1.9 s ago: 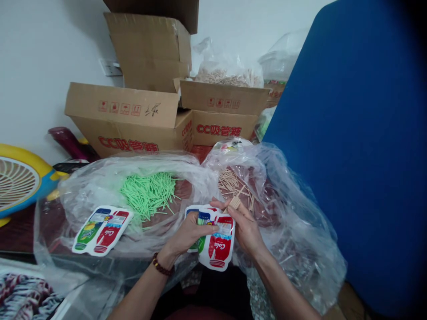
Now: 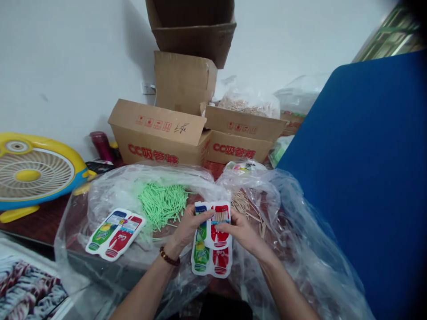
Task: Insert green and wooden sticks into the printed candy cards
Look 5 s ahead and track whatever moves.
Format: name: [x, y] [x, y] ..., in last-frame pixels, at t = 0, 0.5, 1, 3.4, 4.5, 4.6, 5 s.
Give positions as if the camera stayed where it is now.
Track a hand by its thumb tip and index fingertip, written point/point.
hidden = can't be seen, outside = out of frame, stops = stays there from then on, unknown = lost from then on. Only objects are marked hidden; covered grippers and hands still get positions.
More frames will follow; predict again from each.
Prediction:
printed cola candy card: [212, 225] [209, 228] [214, 250] [220, 249] stops
printed cola candy card: [115, 234] [115, 234] [115, 234] [105, 236] [107, 236] [105, 237] [114, 244]
left hand: [214, 212]/[209, 217] [209, 219]/[207, 219] [200, 244]/[200, 225] [105, 225]/[102, 221] [105, 223]/[104, 221] [104, 223]/[102, 221] [108, 229]/[113, 224]
right hand: [221, 226]/[218, 214] [213, 228]/[212, 220] [224, 243]/[231, 230] [170, 198]/[169, 203] [163, 212]/[163, 218] [164, 211]/[165, 215] [165, 210]/[165, 214]

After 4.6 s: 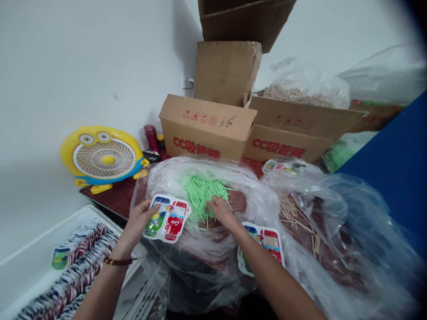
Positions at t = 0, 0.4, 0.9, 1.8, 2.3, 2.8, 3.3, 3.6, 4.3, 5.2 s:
printed cola candy card: [165, 219] [175, 226] [185, 245] [221, 277] [231, 273] [229, 267] [227, 253] [225, 252] [215, 234] [221, 223]
bunch of green sticks: [210, 208] [212, 207] [217, 215] [238, 218] [245, 218] [240, 225] [224, 219] [215, 222] [206, 220] [211, 213]
left hand: [164, 206]/[161, 204] [170, 212]/[170, 208] [180, 227]/[178, 226] [216, 239]/[214, 246] [224, 242]/[218, 254] [227, 235]/[225, 241] [218, 224]/[220, 226] [212, 221]/[216, 225] [203, 213]/[206, 218] [210, 211]/[209, 208]
right hand: [209, 202]/[210, 206] [212, 202]/[211, 206] [212, 215]/[210, 217] [241, 211]/[241, 207] [249, 210]/[249, 206] [237, 223]/[235, 222] [231, 208]/[218, 206] [222, 207]/[215, 210] [212, 191]/[208, 197] [226, 211]/[229, 212]

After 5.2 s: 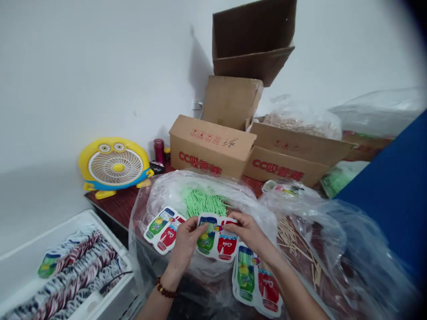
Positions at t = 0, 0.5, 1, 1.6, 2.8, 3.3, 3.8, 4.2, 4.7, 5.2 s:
printed cola candy card: [218, 237] [235, 244] [233, 248] [202, 260] [206, 262] [236, 271] [252, 281] [264, 285] [259, 288] [264, 304]
bunch of green sticks: [209, 228] [227, 229] [223, 235] [193, 245] [198, 246] [225, 251] [241, 256] [253, 260] hidden hidden
single green stick: hidden hidden hidden hidden [213, 218] [239, 220] [247, 238] [255, 251] hidden hidden
left hand: [208, 225]/[207, 223] [228, 234]/[227, 232] [230, 245]/[230, 238] [195, 253]/[197, 248] [197, 250]/[202, 249] [226, 257]/[230, 257] [243, 265]/[245, 261] [257, 270]/[256, 264] [268, 283]/[257, 264] [275, 293]/[268, 289]
right hand: [223, 226]/[226, 228] [244, 231]/[247, 234] [241, 230]/[244, 234] [223, 218]/[220, 220] [211, 216]/[210, 217] [243, 213]/[241, 209] [251, 231]/[252, 228] [260, 245]/[252, 251] [264, 267]/[262, 265] [269, 285]/[268, 287]

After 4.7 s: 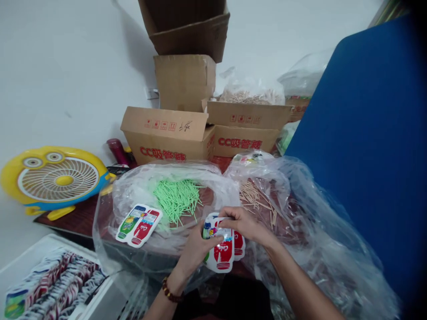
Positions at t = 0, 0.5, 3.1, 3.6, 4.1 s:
printed cola candy card: [218, 243] [222, 253] [221, 254] [223, 254] [225, 254]
left hand: [223, 236]/[218, 225] [229, 241]/[226, 241] [227, 242]/[224, 245] stops
right hand: [220, 226]/[219, 225] [226, 238]/[228, 240] [262, 203]/[257, 207] [264, 206]/[262, 208] [265, 209]/[262, 211]

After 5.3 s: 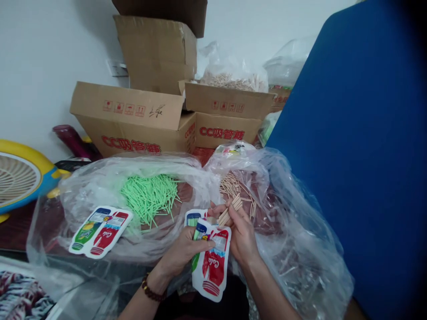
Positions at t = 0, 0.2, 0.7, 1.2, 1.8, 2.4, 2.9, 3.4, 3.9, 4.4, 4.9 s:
printed cola candy card: [211, 259] [210, 258] [208, 245] [204, 235] [198, 233] [198, 231] [198, 238] [199, 240] [201, 243] stops
bunch of wooden sticks: [230, 211] [229, 212] [216, 231] [210, 223] [204, 221] [205, 219] [204, 225] [207, 230] [210, 236] [210, 235] [209, 233]
single wooden stick: hidden hidden hidden hidden hidden hidden hidden [241, 202] [224, 201] [212, 210] [210, 219]
left hand: [216, 245]/[217, 242] [215, 244]/[217, 241] [214, 234]/[216, 231] [203, 227]/[201, 221] [201, 228]/[200, 221] [202, 227]/[201, 221] [201, 232]/[200, 226] [204, 237]/[205, 229] [207, 242]/[209, 235] [207, 243]/[207, 234] [206, 240]/[207, 232]
right hand: [230, 206]/[227, 205] [229, 210]/[224, 208] [221, 214]/[213, 205] [206, 232]/[204, 221] [202, 231]/[203, 224] [202, 234]/[201, 226] unknown

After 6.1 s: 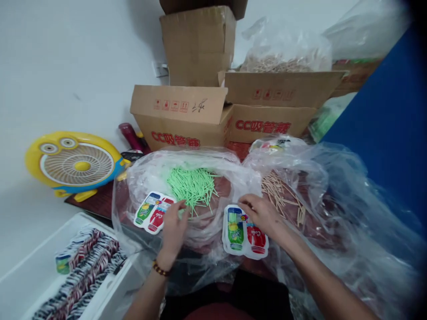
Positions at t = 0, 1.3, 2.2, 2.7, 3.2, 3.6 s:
printed cola candy card: [154, 212] [148, 211] [147, 214] [146, 213] [155, 227] [181, 247]
left hand: [188, 209]/[186, 201] [144, 200]/[139, 202] [146, 203]/[143, 204] [142, 201]/[140, 204] [153, 209]/[152, 210] [181, 222]/[179, 227]

